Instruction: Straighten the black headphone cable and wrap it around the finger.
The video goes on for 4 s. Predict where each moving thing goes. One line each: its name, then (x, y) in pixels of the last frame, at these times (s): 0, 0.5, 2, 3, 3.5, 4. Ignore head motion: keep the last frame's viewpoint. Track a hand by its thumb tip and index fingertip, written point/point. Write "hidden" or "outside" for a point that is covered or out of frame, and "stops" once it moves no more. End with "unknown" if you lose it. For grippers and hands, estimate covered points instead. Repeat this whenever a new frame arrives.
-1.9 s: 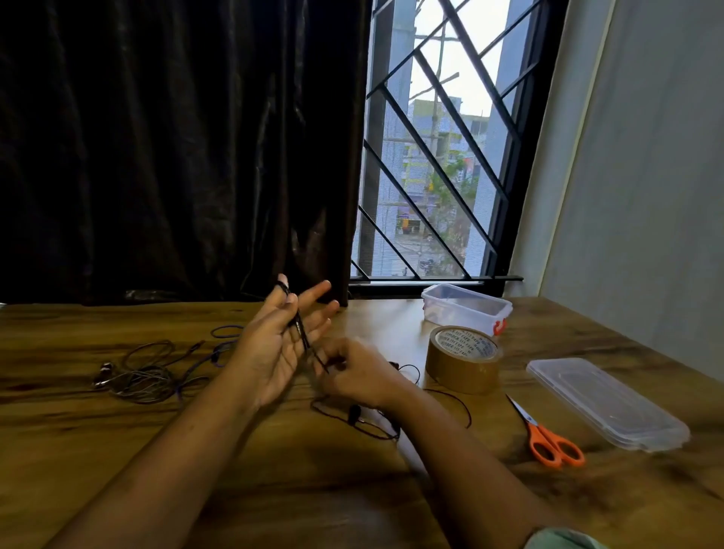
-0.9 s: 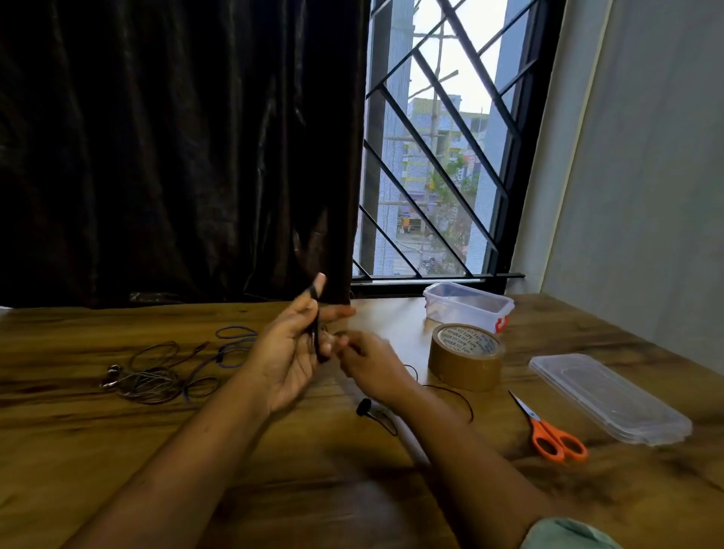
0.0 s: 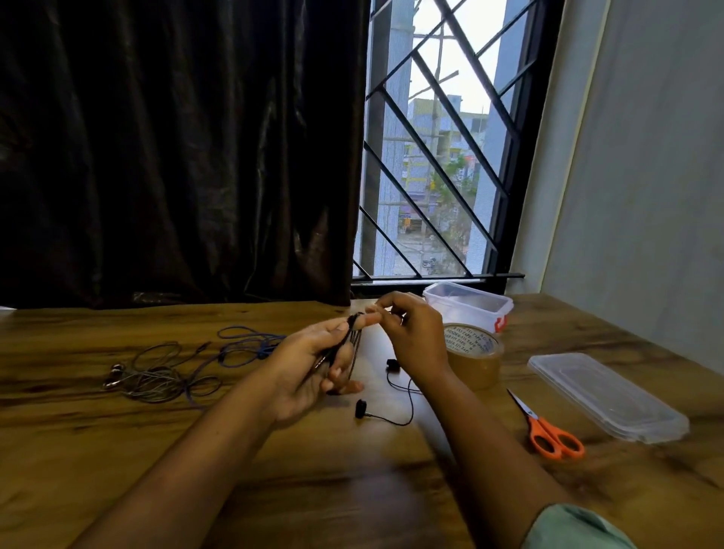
black wired earphones: (339, 345) (296, 329) (321, 338) (330, 347) (332, 352) (342, 365)
left hand: (350, 324)/(382, 315) (287, 296)/(277, 264) (327, 316)/(349, 297) (312, 318)/(325, 330) (313, 318)/(325, 331) (324, 330)/(340, 339)
right hand: (367, 304)/(370, 310) (299, 368)/(301, 381) (333, 324)/(332, 322) (332, 331)/(331, 319) (357, 352)/(355, 343) (350, 355)/(355, 338)

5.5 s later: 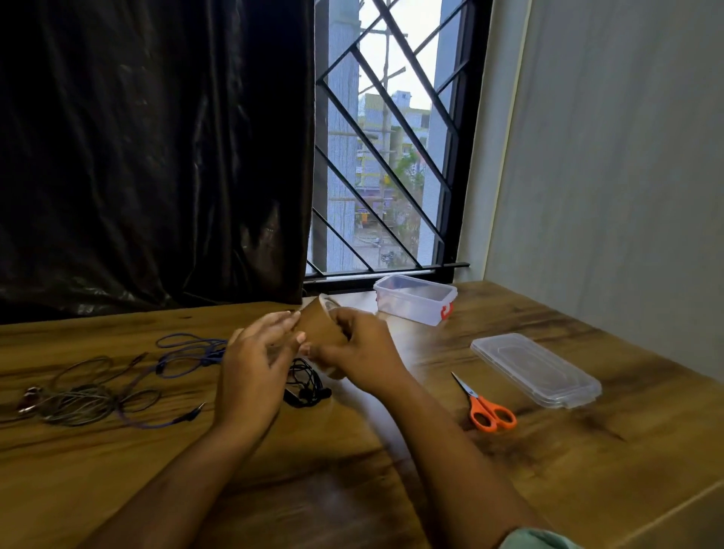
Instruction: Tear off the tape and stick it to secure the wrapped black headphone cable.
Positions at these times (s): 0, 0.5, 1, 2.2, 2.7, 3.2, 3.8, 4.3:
brown packing tape roll: (318, 326) (320, 323) (311, 325) (305, 317) (307, 313) (304, 317) stops
left hand: (302, 331)/(297, 311) (293, 330)/(293, 316) (279, 324)/(277, 329) (284, 325)/(286, 327) (278, 321)/(279, 310) (281, 318)/(283, 322) (277, 318)/(280, 321) (273, 324)/(280, 333)
right hand: (302, 350)/(319, 339) (301, 342)/(316, 333) (295, 352)/(307, 340) (292, 336)/(297, 323) (291, 339)/(299, 316) (295, 342)/(304, 327) (293, 342)/(302, 324) (288, 344)/(299, 335)

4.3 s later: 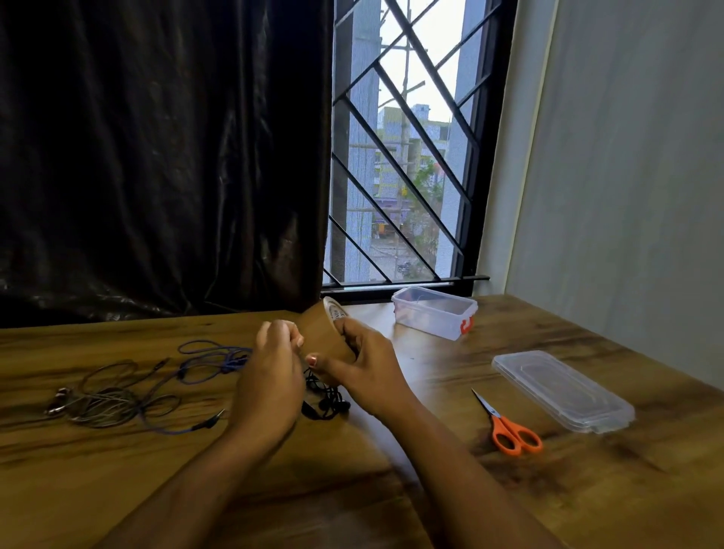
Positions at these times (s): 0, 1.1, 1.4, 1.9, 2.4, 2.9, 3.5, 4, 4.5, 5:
brown packing tape roll: (321, 331) (335, 327) (340, 328) (331, 332) (333, 330) (359, 336) (405, 341) (415, 356) stops
small strip of brown tape: hidden hidden hidden hidden hidden hidden (324, 344) (317, 354) (326, 356) (350, 351)
left hand: (293, 335)/(299, 344) (307, 336)/(312, 348) (314, 336)/(324, 339) (315, 343)/(308, 319) (318, 343)/(323, 342) (339, 357)/(350, 366) (318, 345)/(323, 345) (324, 370)/(311, 351) (326, 372)/(325, 344) (344, 362)/(347, 342)
right hand: (307, 356)/(318, 347) (318, 347)/(328, 336) (331, 343)/(336, 325) (330, 333)/(328, 318) (334, 329)/(329, 324) (361, 322)/(352, 332) (383, 340)/(385, 340) (340, 330)/(341, 320) (328, 354)/(323, 346) (362, 353)/(354, 351)

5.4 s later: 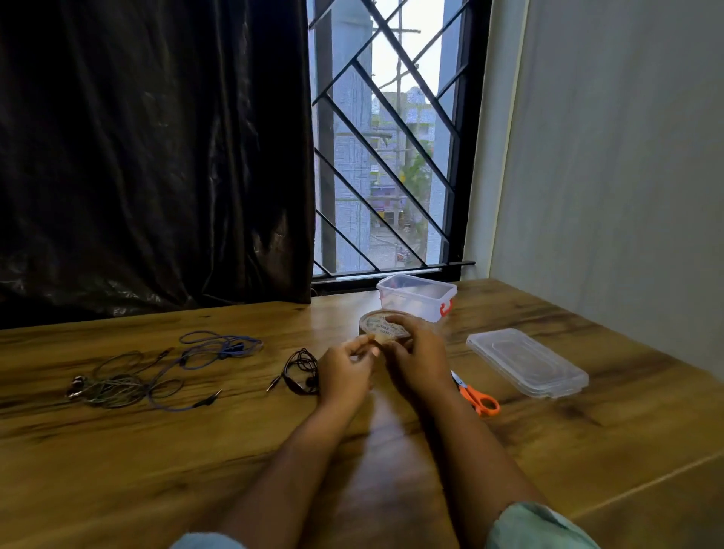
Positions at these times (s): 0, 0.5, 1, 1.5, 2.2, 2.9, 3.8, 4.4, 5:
orange-handled scissors: (473, 396) (473, 396) (473, 396) (432, 402) (382, 389) (395, 365) (373, 315) (357, 318) (417, 301)
small strip of brown tape: (381, 338) (374, 342) (367, 340) (360, 340) (352, 338) (354, 338) (352, 334) (350, 334) (343, 330)
left hand: (374, 348)/(371, 333) (363, 344)/(365, 341) (358, 345)/(358, 339) (358, 346)/(355, 338) (354, 351)/(347, 339) (346, 345)/(344, 336) (342, 355)/(336, 331) (342, 355)/(339, 331) (348, 348)/(342, 326)
right hand: (385, 343)/(381, 320) (383, 339)/(377, 331) (462, 369)/(463, 358) (441, 390)/(442, 382) (400, 386)/(397, 384) (406, 373)/(403, 357) (380, 310)/(364, 295) (359, 283)/(356, 288) (419, 301)/(429, 276)

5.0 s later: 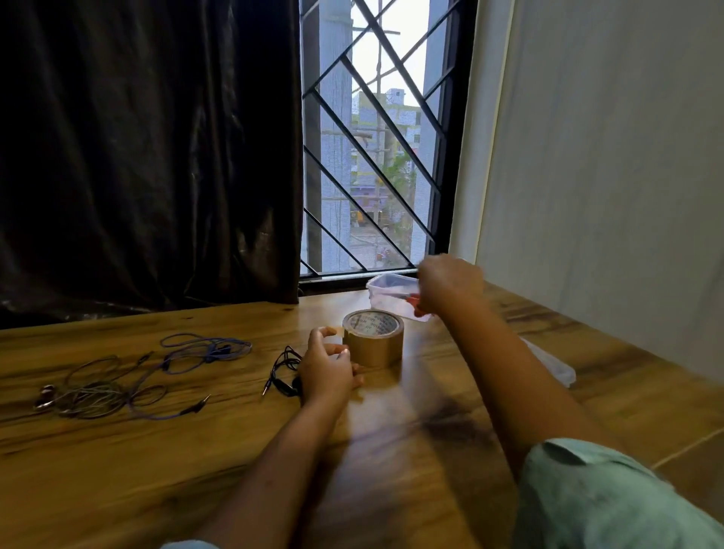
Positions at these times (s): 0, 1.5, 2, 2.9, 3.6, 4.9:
orange-handled scissors: (414, 301) (436, 366) stops
small strip of brown tape: (337, 331) (285, 335) (277, 345) (284, 333) hidden (292, 339)
left hand: (343, 349)/(335, 327) (290, 366)/(270, 331) (268, 355)/(273, 352) (271, 331)/(282, 342) (277, 335)/(289, 336) (291, 341)/(295, 345)
right hand: (414, 301)/(423, 276) (306, 326)/(295, 329) (288, 348)/(282, 334) (308, 337)/(282, 330) (303, 336)/(276, 317) (304, 335)/(291, 327)

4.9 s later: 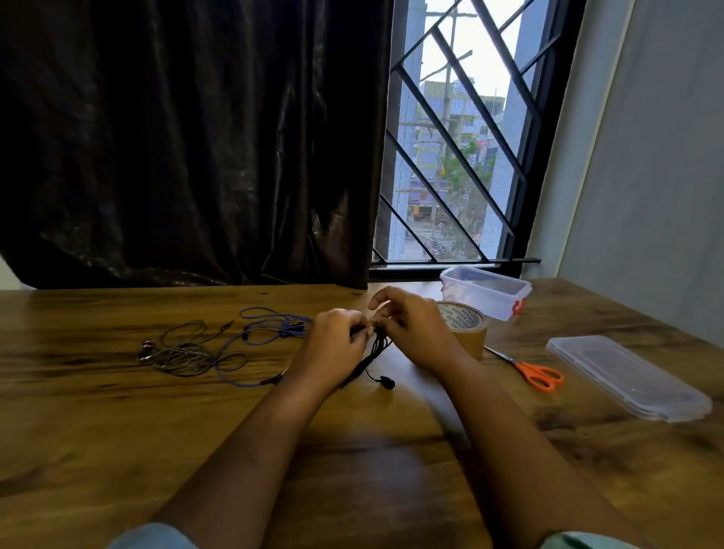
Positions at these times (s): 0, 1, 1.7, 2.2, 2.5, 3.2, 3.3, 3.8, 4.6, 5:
black wired earphones: (370, 351) (364, 347) (362, 350) (363, 355) (365, 356) (375, 318) (374, 316) (372, 324) (538, 426) (547, 430)
left hand: (369, 325)/(372, 330) (362, 319)/(365, 312) (363, 314)/(366, 309) (364, 311)/(367, 311) (364, 312)/(368, 312) (369, 308)/(375, 306) (365, 306)/(370, 306) (361, 316)/(355, 301) (479, 405)/(485, 407) (497, 425)/(502, 411)
right hand: (382, 320)/(370, 311) (366, 320)/(362, 320) (361, 316)/(363, 313) (364, 318)/(365, 321) (367, 314)/(364, 314) (399, 290)/(392, 289) (399, 291)/(393, 289) (395, 302)/(390, 306) (548, 399)/(550, 402) (586, 411)/(586, 403)

